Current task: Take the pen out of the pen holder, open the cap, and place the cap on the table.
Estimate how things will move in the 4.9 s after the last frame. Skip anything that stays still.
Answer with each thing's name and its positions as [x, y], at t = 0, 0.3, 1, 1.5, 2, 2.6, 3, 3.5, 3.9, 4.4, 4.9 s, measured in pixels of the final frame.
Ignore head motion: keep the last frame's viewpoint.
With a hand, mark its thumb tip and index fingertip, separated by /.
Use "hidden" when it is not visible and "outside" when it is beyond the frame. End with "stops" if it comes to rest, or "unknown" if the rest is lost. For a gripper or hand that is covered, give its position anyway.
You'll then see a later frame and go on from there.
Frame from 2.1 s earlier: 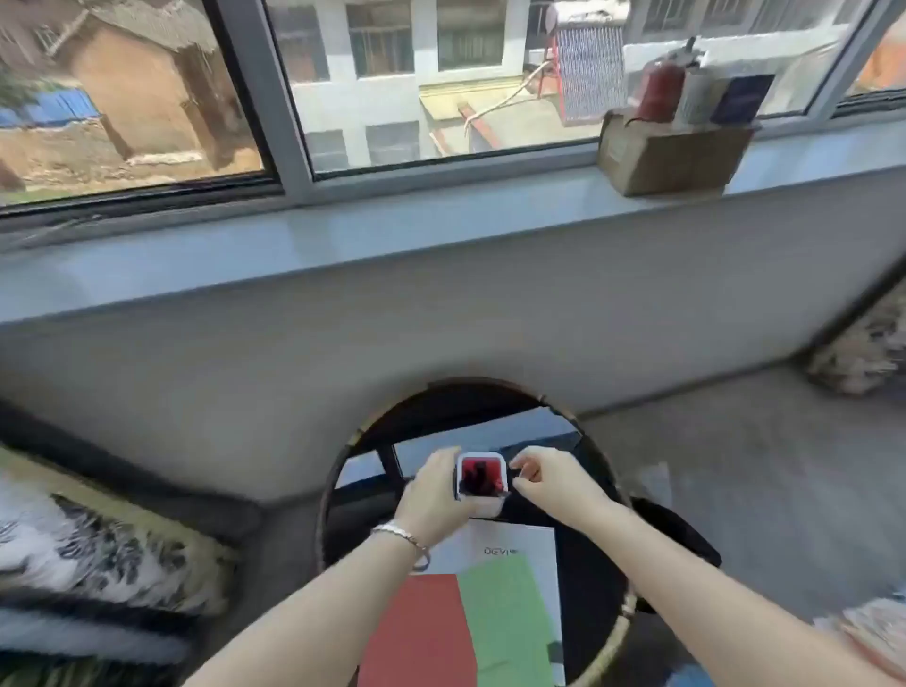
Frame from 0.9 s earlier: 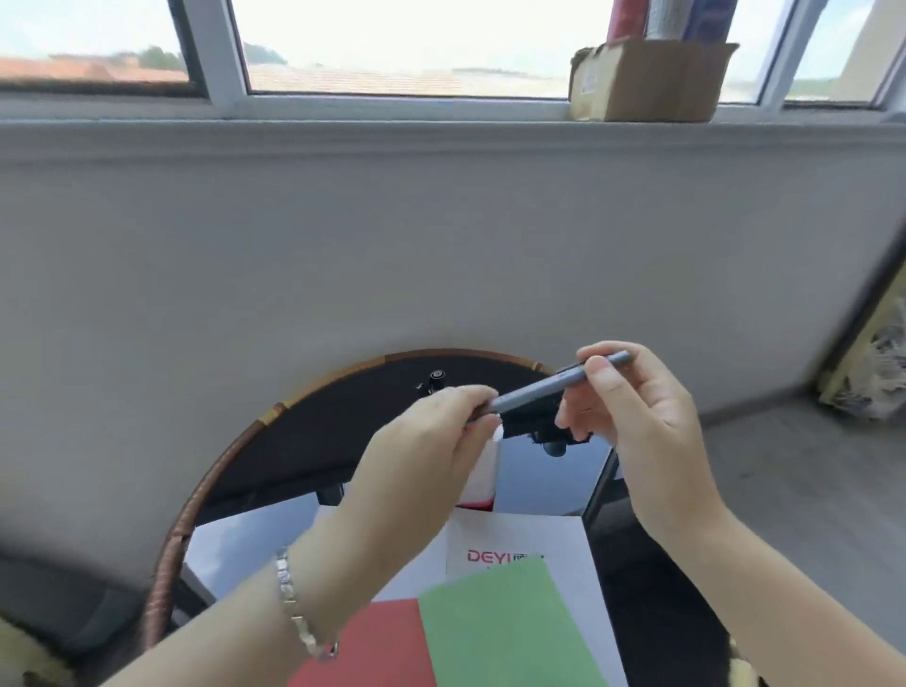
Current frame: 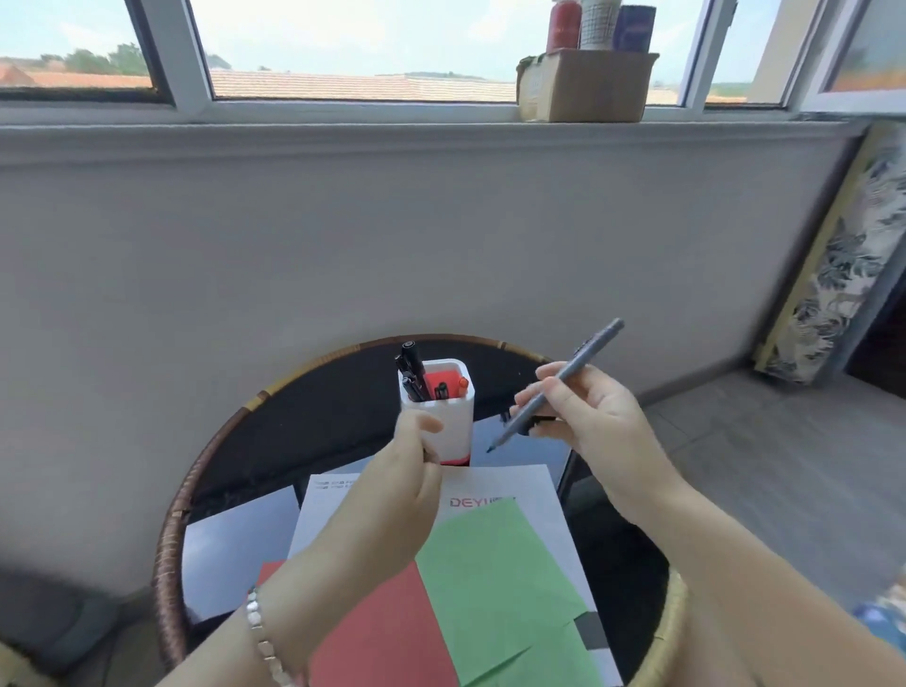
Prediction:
gray pen: [555, 385] [618, 441] [647, 474] hidden hidden [615, 441] stops
gray pen cap: [468, 447] [459, 456] [630, 477] stops
red marker: [462, 385] [462, 385] [462, 385] [466, 383] [444, 378] [530, 414] [541, 409] [603, 418] [610, 444] [595, 446] [595, 446]
red marker cap: hidden hidden hidden hidden hidden [474, 437] [480, 448] [464, 456] [569, 468] [587, 463] [587, 463]
left hand: [422, 451]/[445, 426] [462, 456]/[463, 454] [602, 450]/[598, 437] [376, 453]/[391, 440] [470, 396]/[478, 394] [497, 445]/[511, 456] [507, 453]/[508, 473] [466, 464]/[464, 463] [575, 470]/[566, 473] [559, 461]/[563, 449] [348, 446]/[368, 433]
right hand: [543, 377]/[529, 373] [606, 424]/[608, 409] [616, 430]/[609, 419] [455, 379]/[456, 374] [442, 393]/[435, 381] [513, 421]/[505, 427] [527, 424]/[511, 435] [588, 417]/[598, 413] [585, 440]/[590, 433] [584, 422]/[569, 415] [433, 382]/[427, 377]

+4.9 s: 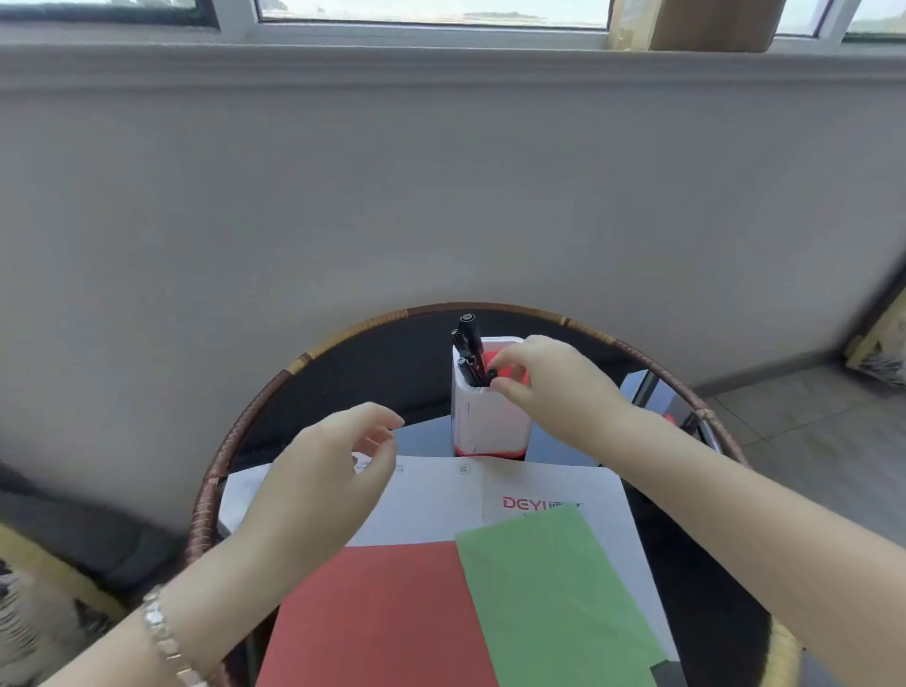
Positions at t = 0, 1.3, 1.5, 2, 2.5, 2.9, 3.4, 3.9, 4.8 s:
slim black marker: [491, 378] [612, 445] [620, 448] [653, 433] [645, 467] [664, 473] hidden hidden hidden
small black cap: hidden [549, 471] [562, 475] [497, 483] [554, 483] [647, 471] hidden hidden hidden
black pen with gray label: hidden hidden hidden hidden hidden hidden hidden [479, 348] [591, 425]
left hand: [388, 436]/[412, 422] [558, 469]/[551, 488] [576, 484]/[560, 505] [489, 491]/[511, 479] [559, 473]/[557, 480] [650, 472]/[631, 465] [496, 442]/[506, 438] [419, 418]/[434, 395] [534, 464]/[543, 457]
right hand: [490, 365]/[483, 357] [564, 450]/[556, 466] [572, 453]/[564, 475] [632, 407]/[637, 400] [631, 448]/[626, 450] [660, 460]/[647, 455] [534, 394]/[534, 389] [473, 342]/[488, 348] [561, 419]/[556, 438]

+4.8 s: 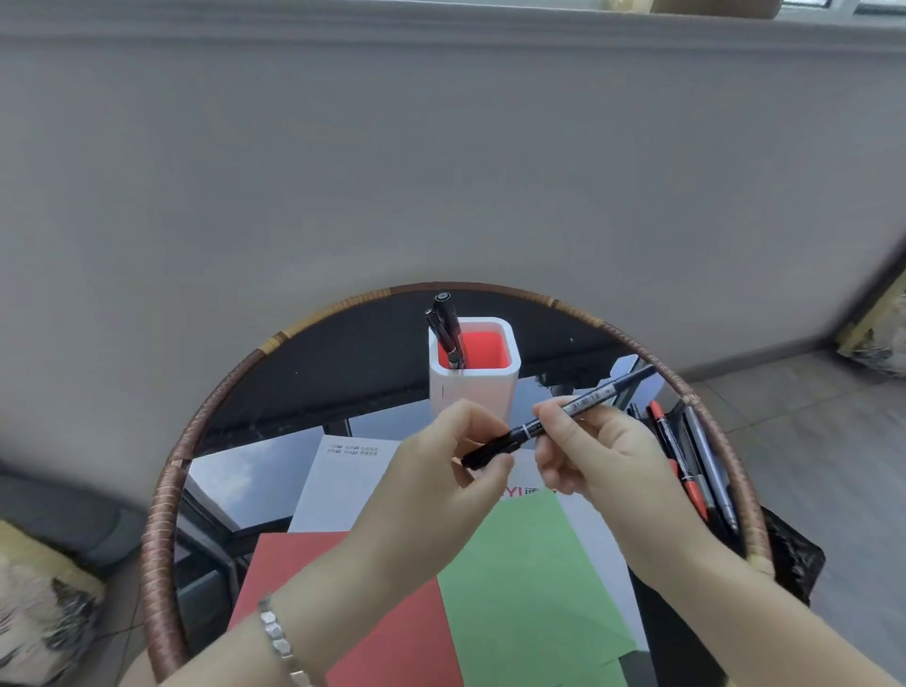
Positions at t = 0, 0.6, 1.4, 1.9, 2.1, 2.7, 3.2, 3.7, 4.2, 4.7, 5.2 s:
black pen with gray label: [566, 412] [603, 432] [605, 456] [618, 474] stops
black pen cap: [486, 453] [509, 485] [545, 474] [578, 484] stops
thick silver marker: [450, 330] [450, 330] [450, 330] [450, 330] [450, 330] [463, 267] [487, 369] [574, 433] [564, 463] [559, 462] [591, 434]
thick black marker cap: [444, 307] [444, 307] [444, 307] [444, 307] [444, 307] [475, 240] [455, 376] [497, 461] [472, 510] [475, 498] [466, 503]
left hand: [507, 452]/[516, 445] [552, 464]/[551, 491] [546, 465]/[552, 453] [546, 450]/[552, 434] [438, 417]/[454, 419] [405, 362]/[407, 321] [498, 383]/[487, 376] [524, 454]/[509, 468] [533, 506]/[510, 538] [527, 490]/[491, 522] [520, 504]/[504, 458]
right hand: [536, 405]/[530, 425] [539, 444]/[537, 471] [590, 444]/[590, 448] [569, 391]/[553, 387] [484, 315]/[470, 297] [474, 244]/[455, 234] [516, 383]/[514, 380] [527, 408]/[551, 455] [504, 455]/[551, 485] [506, 449]/[546, 480] [551, 412]/[595, 443]

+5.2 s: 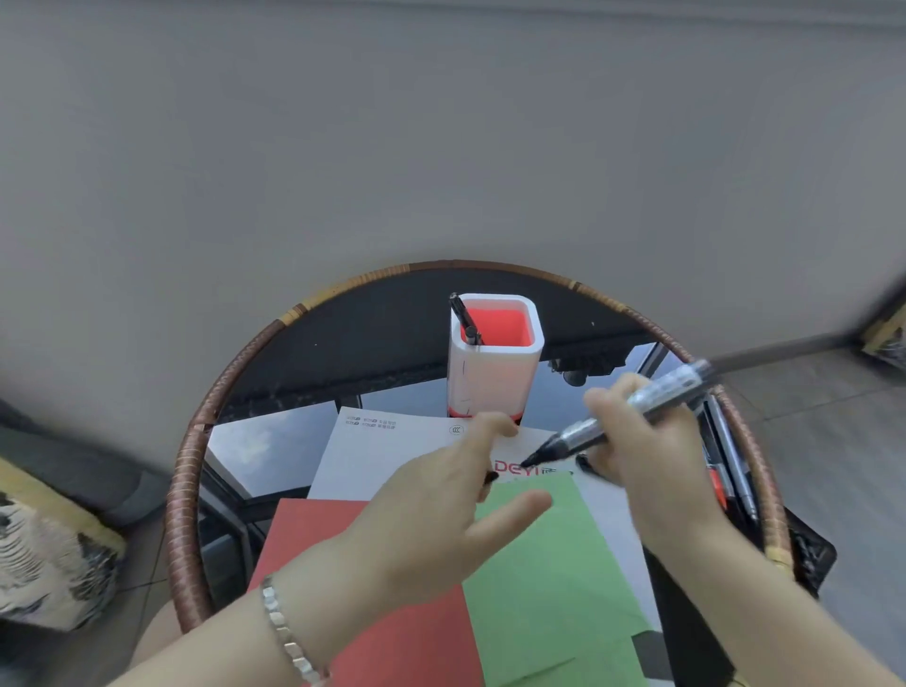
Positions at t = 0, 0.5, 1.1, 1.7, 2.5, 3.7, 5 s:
thick silver marker: [623, 414] [572, 440] [621, 433] [637, 465] stops
thick black marker cap: [490, 477] [482, 461] [592, 452] stops
black twin-tip marker: [466, 320] [466, 320] [466, 320] [468, 319] [504, 380] [616, 412] [574, 423]
black cap with clip: [459, 307] [459, 307] [459, 307] [460, 296] [497, 377] [448, 435] [539, 463]
left hand: [544, 481]/[528, 435] [485, 459]/[486, 444] [578, 442]/[578, 429] [421, 410]/[440, 404] [519, 391]/[532, 370] [455, 434]/[471, 429] [494, 415]/[497, 406]
right hand: [577, 392]/[624, 424] [542, 417]/[570, 409] [605, 406]/[604, 401] [462, 296]/[458, 295] [513, 389]/[487, 367] [598, 382]/[597, 376] [537, 356]/[535, 335]

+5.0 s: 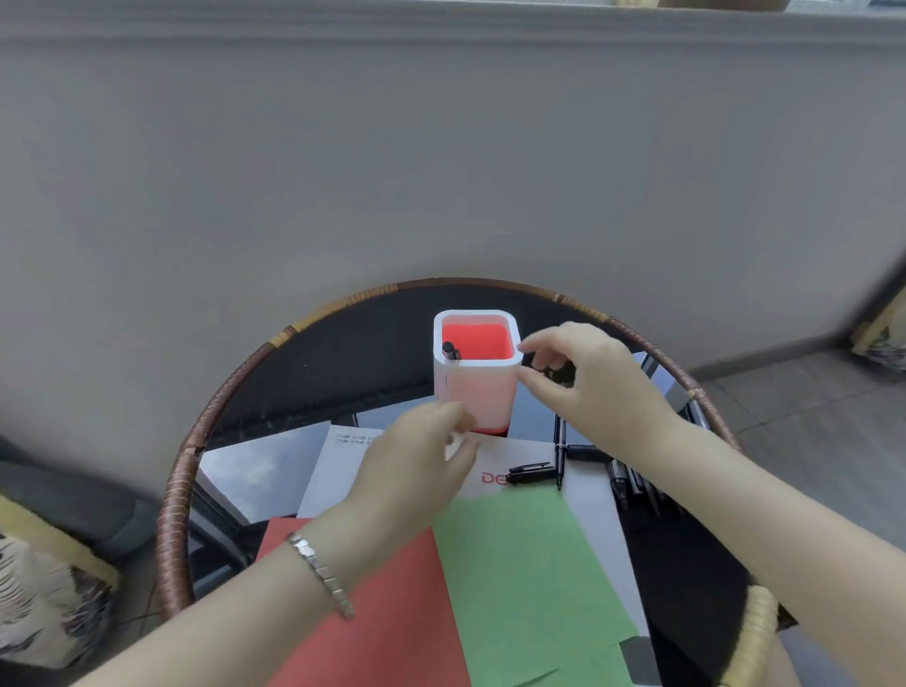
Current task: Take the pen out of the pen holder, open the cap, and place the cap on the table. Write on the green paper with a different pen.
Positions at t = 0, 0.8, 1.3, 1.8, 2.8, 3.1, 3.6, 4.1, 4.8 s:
black fine-tip marker: [450, 350] [459, 412] [516, 427] [565, 490] [539, 571] [557, 601] [596, 535] [535, 492] [547, 495]
slim black marker cap: hidden [445, 411] [431, 480] [491, 519] [353, 491] stops
green paper sheet: [531, 584] [531, 584] [531, 584] [531, 584] [512, 582] [536, 605] stops
left hand: [476, 425]/[479, 417] [461, 416]/[476, 381] [465, 471]/[480, 461] [508, 519]/[502, 560] [461, 570]/[432, 474] [460, 585]/[440, 469] [494, 633]/[487, 571] stops
right hand: [515, 366]/[513, 346] [448, 416]/[426, 379] [484, 436]/[484, 448] [506, 438]/[516, 525] [501, 631]/[498, 578] [513, 632]/[523, 603] [592, 512]/[537, 479] [505, 453]/[479, 468] [489, 475]/[502, 518]

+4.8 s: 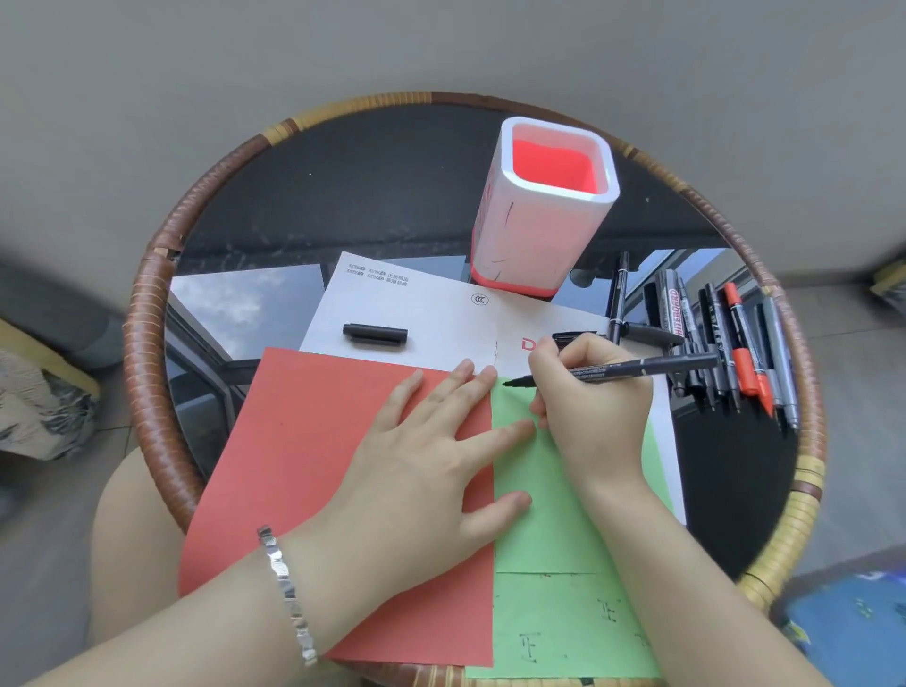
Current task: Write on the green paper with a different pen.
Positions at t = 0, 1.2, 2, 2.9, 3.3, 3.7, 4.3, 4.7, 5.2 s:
black twin-tip marker: [619, 299] [619, 299] [619, 299] [619, 299] [619, 299] [619, 299] [614, 304] [795, 321] [658, 338]
black fine-tip marker: [612, 371] [609, 372] [608, 372] [702, 332] [530, 301] [449, 341] stops
right hand: [540, 340]/[555, 389] [538, 353]/[547, 391] [538, 355]/[547, 393] [730, 304]/[653, 306] [540, 313]/[534, 309] [546, 315]/[537, 307] [600, 282]/[621, 258] [701, 268]/[744, 317] [598, 290]/[556, 319]

